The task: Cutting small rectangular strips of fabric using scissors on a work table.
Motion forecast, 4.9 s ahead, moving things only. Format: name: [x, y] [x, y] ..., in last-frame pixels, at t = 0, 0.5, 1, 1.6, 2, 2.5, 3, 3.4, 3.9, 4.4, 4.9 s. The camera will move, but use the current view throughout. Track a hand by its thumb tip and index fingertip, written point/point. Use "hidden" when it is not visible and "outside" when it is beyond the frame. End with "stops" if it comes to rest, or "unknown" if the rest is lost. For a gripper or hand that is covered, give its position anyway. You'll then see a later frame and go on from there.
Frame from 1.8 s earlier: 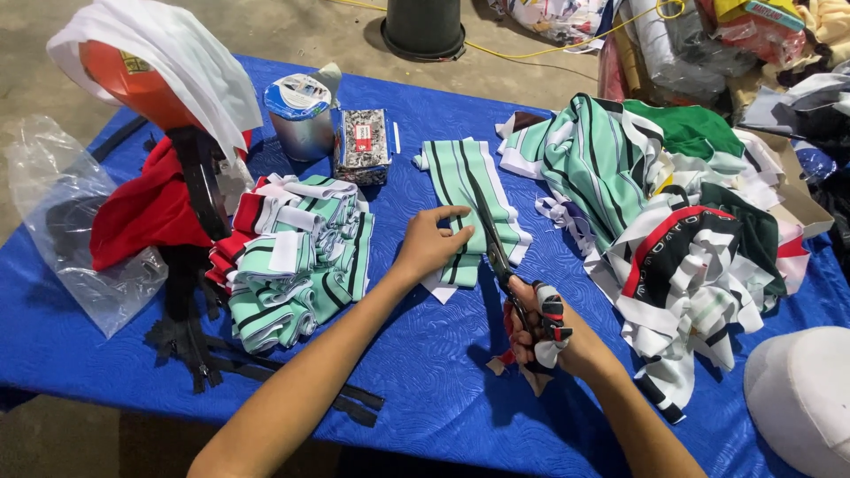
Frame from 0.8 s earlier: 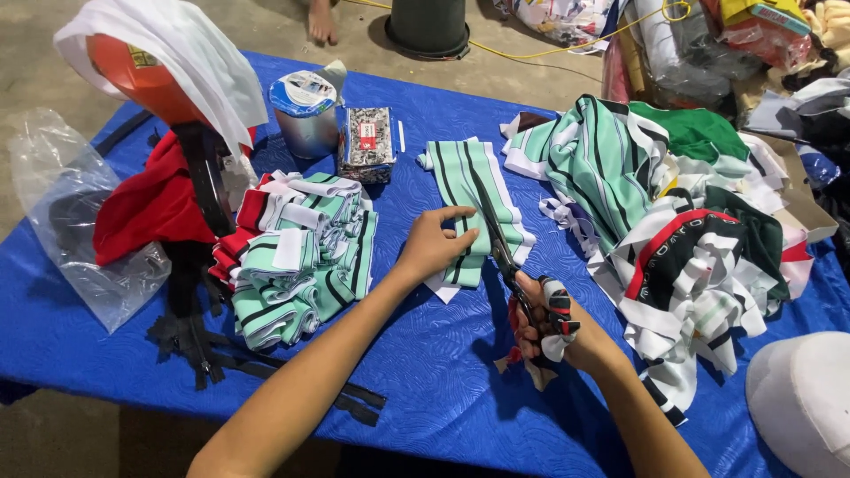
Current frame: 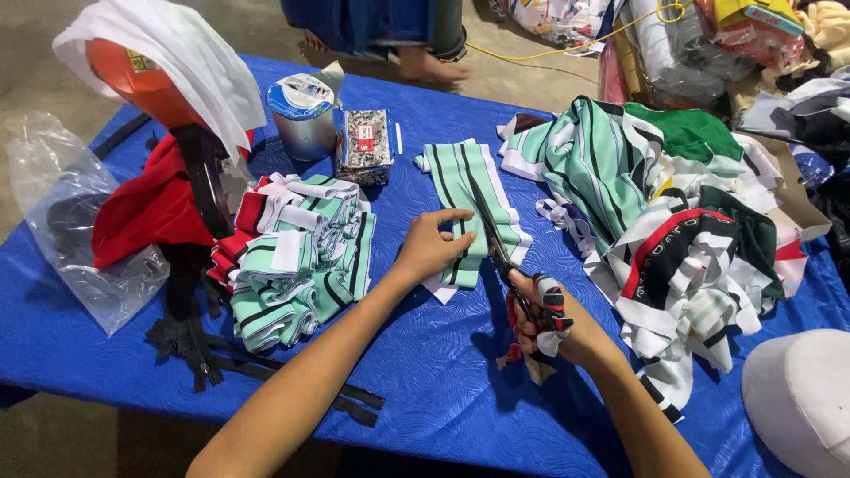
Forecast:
right hand: [502, 274]/[503, 320] [504, 272]/[504, 316] [502, 268]/[502, 309] [498, 266]/[497, 306] [494, 263]/[492, 301] [502, 257]/[498, 295] [504, 258]/[499, 294] [502, 257]/[497, 291] [505, 259]/[503, 292] [508, 267]/[506, 299] [505, 269]/[500, 295]

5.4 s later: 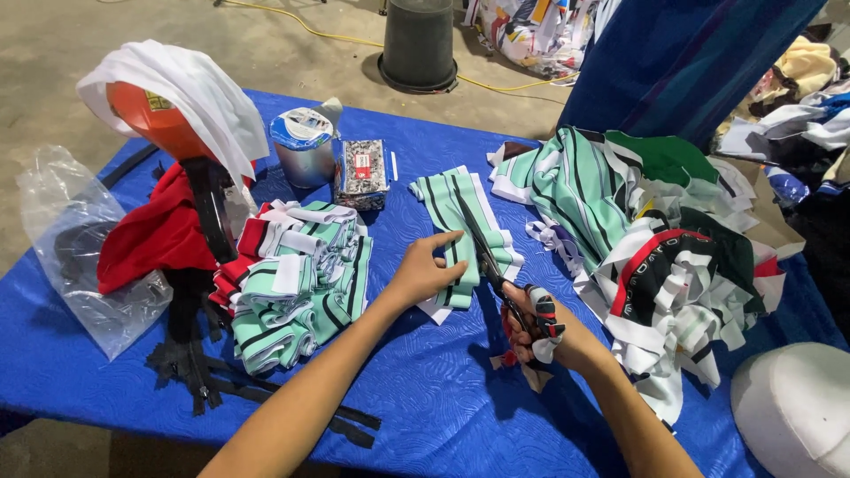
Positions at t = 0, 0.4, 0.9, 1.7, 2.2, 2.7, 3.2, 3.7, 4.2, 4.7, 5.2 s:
large black scissors with cloth-wrapped handles: [501, 285] [500, 283] [499, 281] [501, 278] [502, 277] [501, 276] [496, 272] [496, 264] [495, 263] [491, 255] [499, 259]
mint green striped fabric strip: [462, 231] [462, 230] [461, 230] [461, 229] [462, 230] [462, 229] [463, 229] [460, 226] [459, 227] [457, 226] [459, 211]
left hand: [465, 270]/[462, 238] [465, 270]/[462, 238] [464, 269]/[461, 237] [465, 271]/[463, 238] [466, 272]/[464, 239] [465, 273]/[465, 239] [465, 268]/[462, 237] [468, 271]/[467, 237] [463, 271]/[463, 239] [462, 272]/[464, 238] [423, 236]/[432, 223]
right hand: [493, 290]/[488, 311] [492, 287]/[486, 305] [495, 287]/[487, 301] [499, 285]/[490, 294] [498, 286]/[488, 291] [498, 287]/[487, 289] [493, 280]/[481, 279] [501, 276]/[486, 272] [500, 277]/[484, 270] [497, 271]/[480, 262] [513, 280]/[494, 266]

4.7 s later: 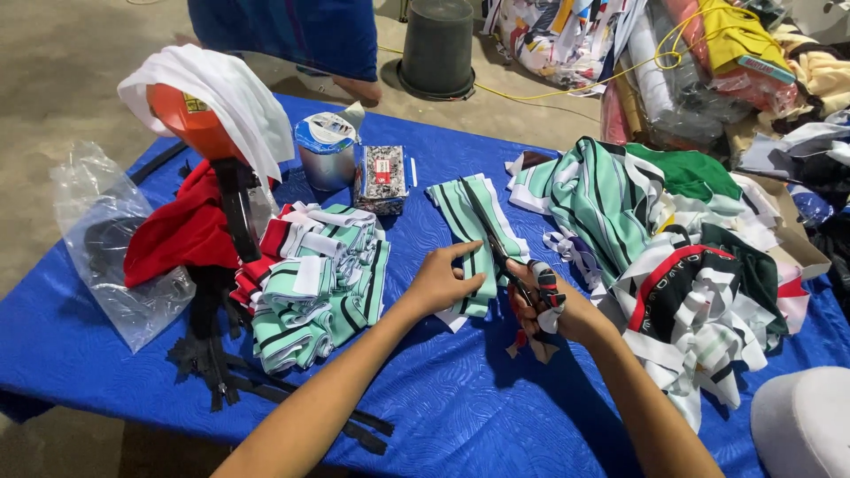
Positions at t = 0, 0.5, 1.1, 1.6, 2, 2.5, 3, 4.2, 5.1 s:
large black scissors with cloth-wrapped handles: [507, 266] [515, 269] [585, 260] [550, 299] [533, 301] [537, 297] [529, 297] [520, 298] [521, 302]
left hand: [479, 282]/[481, 248] [441, 244]/[450, 231] [516, 318]/[524, 290] [451, 240]/[447, 227] [473, 254]/[475, 249] [470, 242]/[472, 239] [469, 240]/[471, 237] [469, 267]/[479, 254] [473, 270]/[487, 260]
right hand: [513, 282]/[496, 271] [529, 292]/[509, 276] [623, 261]/[614, 310] [600, 290]/[607, 343] [569, 295]/[576, 347] [570, 296]/[578, 348] [554, 294]/[563, 346] [538, 295]/[546, 349] [531, 305]/[539, 359]

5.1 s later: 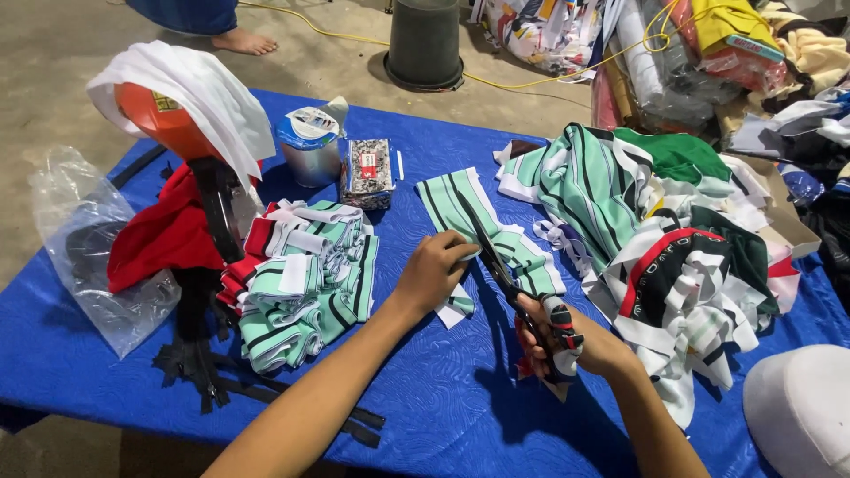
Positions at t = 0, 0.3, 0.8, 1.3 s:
right hand: [522, 295]/[532, 349] [519, 295]/[529, 349] [516, 299]/[527, 354] [511, 308]/[525, 355]

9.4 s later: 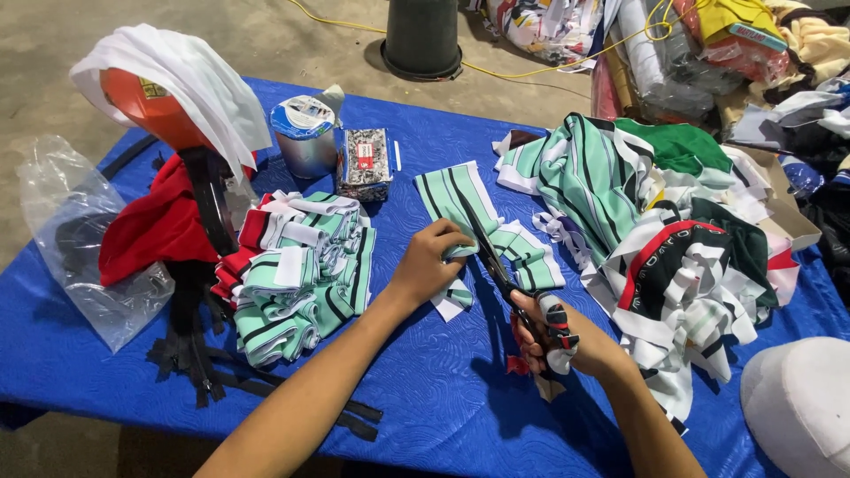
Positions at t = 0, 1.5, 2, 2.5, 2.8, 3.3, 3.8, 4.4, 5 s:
right hand: [504, 297]/[524, 343] [499, 293]/[518, 340] [506, 292]/[522, 340] [505, 294]/[522, 340] [499, 294]/[519, 344] [500, 291]/[524, 341] [496, 286]/[519, 336] [497, 285]/[514, 336] [495, 278]/[515, 330]

